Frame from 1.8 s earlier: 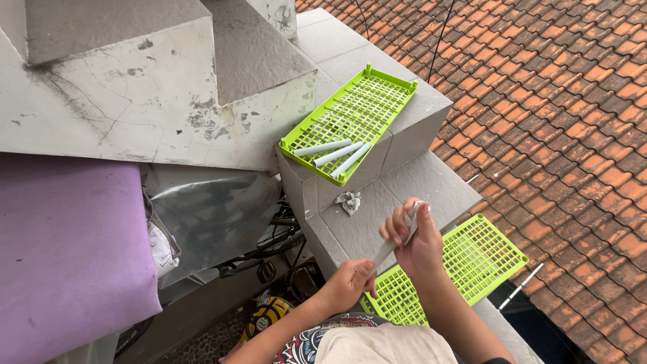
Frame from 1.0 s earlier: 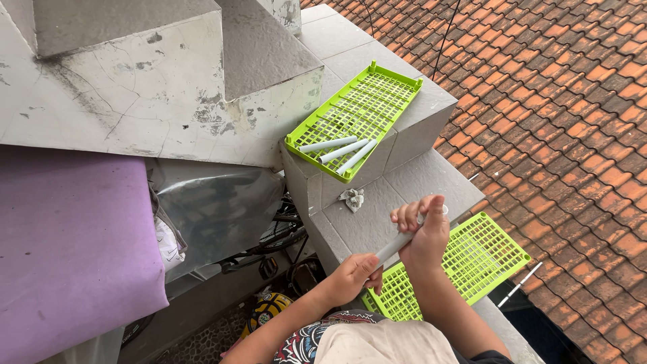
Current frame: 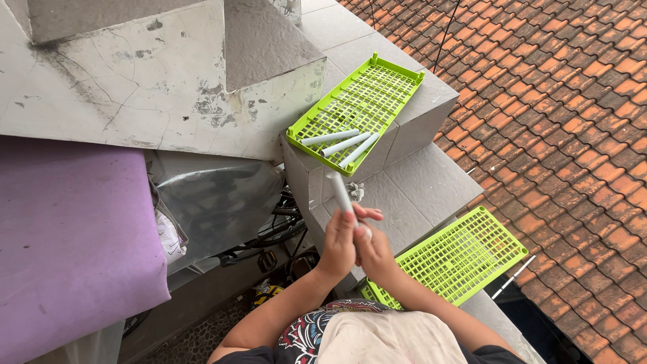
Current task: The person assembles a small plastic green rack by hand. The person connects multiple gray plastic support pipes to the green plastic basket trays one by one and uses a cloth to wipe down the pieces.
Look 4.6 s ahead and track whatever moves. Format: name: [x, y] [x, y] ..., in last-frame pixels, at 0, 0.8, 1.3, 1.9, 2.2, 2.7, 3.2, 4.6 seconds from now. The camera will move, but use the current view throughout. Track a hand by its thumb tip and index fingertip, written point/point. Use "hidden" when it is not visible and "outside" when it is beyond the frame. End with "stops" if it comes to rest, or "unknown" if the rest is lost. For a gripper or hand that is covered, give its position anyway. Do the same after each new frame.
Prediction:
gray plastic pipe: [346, 205] [331, 203] [337, 207] [342, 208] [362, 201] [372, 210] [381, 245] [291, 235]
crumpled white wet wipe: [364, 232] [347, 258] [357, 258] [357, 262] [364, 251] [389, 215] [387, 234] [348, 260]
left hand: [345, 212]/[361, 214] [326, 205]/[343, 218] [340, 203]/[378, 206] [343, 204]/[365, 176] [360, 199]/[361, 187] [361, 212]/[374, 211] [385, 240]/[389, 253] [286, 227]/[301, 231]
right hand: [359, 227]/[347, 236] [355, 242]/[349, 218] [366, 233]/[356, 232] [363, 236]/[355, 253] [369, 236]/[360, 241] [399, 217]/[391, 204] [408, 210]/[396, 217] [360, 262]/[361, 249]

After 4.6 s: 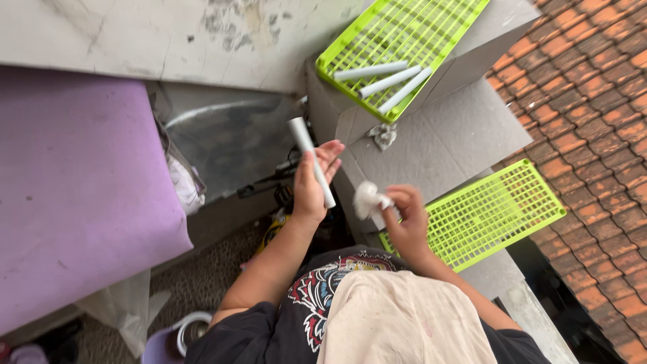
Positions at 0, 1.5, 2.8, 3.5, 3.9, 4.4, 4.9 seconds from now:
gray plastic pipe: [312, 163] [225, 277] [254, 275] [254, 277] [254, 278] [249, 284] [243, 286]
crumpled white wet wipe: [369, 201] hidden hidden [277, 272] [278, 268] hidden hidden
left hand: [308, 154]/[324, 160] [236, 278]/[236, 282] [262, 274]/[263, 277] [265, 276]/[262, 278] [265, 276]/[263, 279] [259, 280]/[257, 279] [251, 281]/[250, 282]
right hand: [381, 206]/[386, 193] [283, 272]/[284, 267] [278, 272]/[284, 264] [275, 277]/[276, 269] [275, 267]/[276, 266] [271, 261]/[272, 260] [278, 260]/[279, 260]

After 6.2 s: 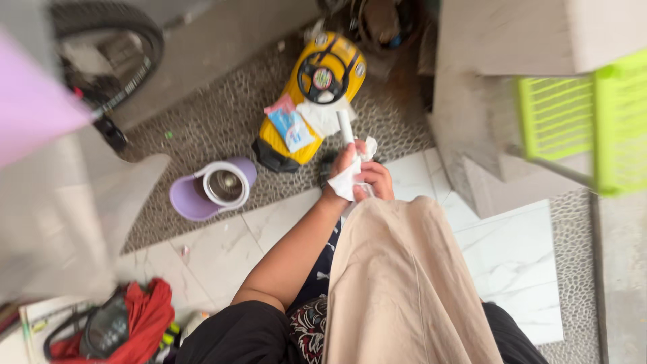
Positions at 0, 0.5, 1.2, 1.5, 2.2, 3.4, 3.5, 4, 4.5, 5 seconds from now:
gray plastic pipe: [348, 140] [391, 198] [601, 214] outside hidden hidden hidden hidden hidden hidden
crumpled white wet wipe: [368, 148] [422, 229] hidden hidden hidden outside outside outside hidden hidden
white wet wipe sheet: [345, 182] [401, 226] [627, 340] hidden hidden hidden hidden hidden hidden outside
left hand: [349, 140]/[362, 144] [405, 220]/[430, 201] [621, 251]/[599, 211] outside outside unknown
right hand: [354, 185]/[358, 177] [417, 201]/[393, 212] outside unknown

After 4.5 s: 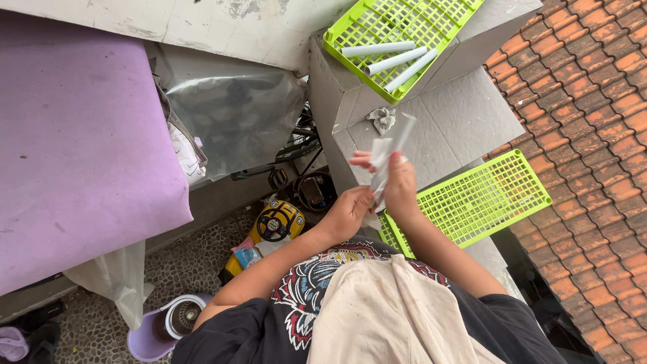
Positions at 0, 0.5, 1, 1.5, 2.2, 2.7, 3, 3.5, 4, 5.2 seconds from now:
gray plastic pipe: [392, 157] [355, 157] [334, 156] [314, 159] [282, 185] [277, 204] [284, 200] [361, 205] [365, 215] [400, 31]
crumpled white wet wipe: [371, 219] [347, 161] [353, 153] [332, 152] [293, 170] [296, 193] [299, 192] [339, 212] [376, 231] [352, 98]
white wet wipe sheet: [382, 162] [365, 184] [362, 191] [360, 189] [331, 227] [335, 248] [346, 234] [351, 191] [387, 182] [423, 42]
left hand: [372, 190]/[373, 205] [346, 163]/[353, 159] [323, 140]/[337, 157] [295, 142]/[313, 154] [260, 182]/[282, 182] [260, 208]/[284, 210] [266, 201]/[288, 205] [370, 203]/[368, 187] [375, 191]/[387, 191] [343, 89]/[344, 74]
right hand: [399, 151]/[369, 168] [360, 182]/[362, 195] [358, 189]/[357, 199] [370, 173]/[358, 166] [326, 205]/[315, 191] [318, 233]/[317, 242] [329, 216]/[332, 225] [360, 190]/[342, 176] [382, 150]/[381, 171] [412, 43]/[415, 27]

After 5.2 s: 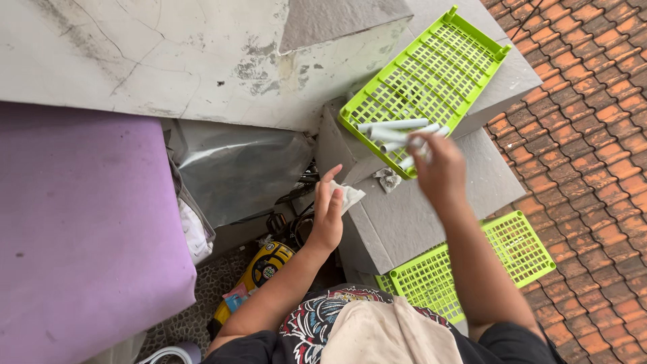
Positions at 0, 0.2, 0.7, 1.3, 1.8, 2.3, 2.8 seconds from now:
gray plastic pipe: [398, 136] [394, 121] [395, 133] stops
crumpled white wet wipe: [346, 197] [339, 193] [346, 202] [374, 269] [374, 295] [355, 311] [372, 325]
white wet wipe sheet: [421, 150] [424, 145] [431, 133] [471, 303] [423, 329] [427, 329] [416, 345]
left hand: [338, 191]/[340, 169] [330, 186]/[332, 170] [342, 195]/[338, 175] [393, 245]/[394, 246] [392, 274]/[392, 277] [367, 293]/[370, 293] [374, 333]/[379, 316]
right hand: [410, 148]/[414, 135] [415, 113]/[410, 101] [419, 127]/[415, 115] [487, 284]/[474, 287] [426, 304]/[422, 299] [441, 310]/[438, 305] [443, 333]/[429, 320]

